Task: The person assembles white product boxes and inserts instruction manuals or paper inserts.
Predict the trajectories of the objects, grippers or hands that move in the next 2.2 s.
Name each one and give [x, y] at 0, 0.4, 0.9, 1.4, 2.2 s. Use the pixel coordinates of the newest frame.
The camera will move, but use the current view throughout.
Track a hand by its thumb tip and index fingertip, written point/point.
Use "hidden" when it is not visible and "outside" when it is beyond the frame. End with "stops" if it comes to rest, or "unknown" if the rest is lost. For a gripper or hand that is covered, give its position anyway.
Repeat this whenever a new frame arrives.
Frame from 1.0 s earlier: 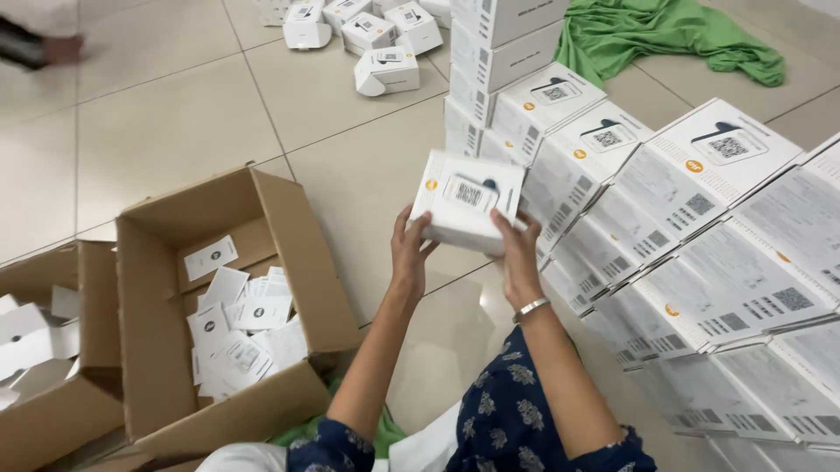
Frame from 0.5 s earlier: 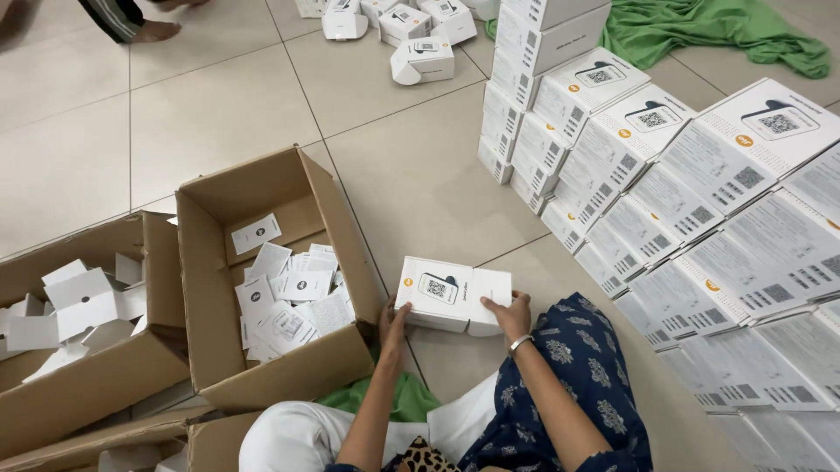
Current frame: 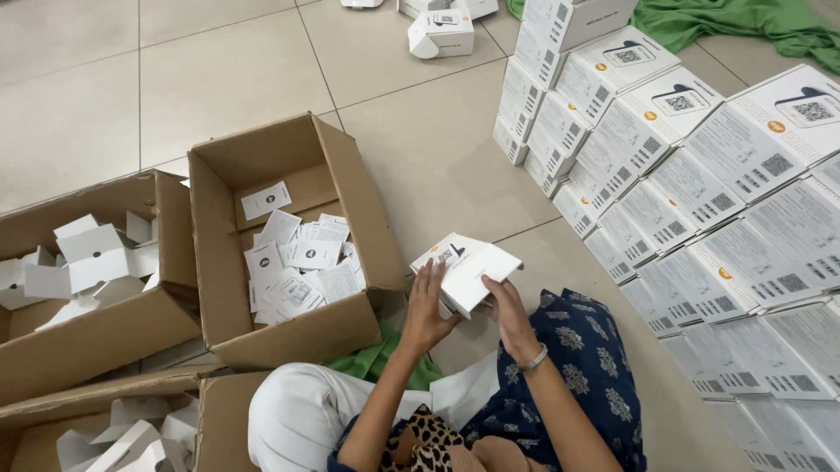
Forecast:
white product box: [462, 271] [446, 264] stops
white cardboard insert with a hole: hidden [449, 278] [440, 296] [440, 281] [64, 241]
left hand: [462, 319]/[441, 261] [412, 249]/[408, 235] [398, 216]/[380, 197] [431, 263]/[407, 241] [36, 257]/[35, 281]
right hand: [488, 278]/[477, 275] [453, 321]/[448, 309] [445, 307]/[443, 272] [451, 311]/[441, 255] [160, 313]/[108, 264]

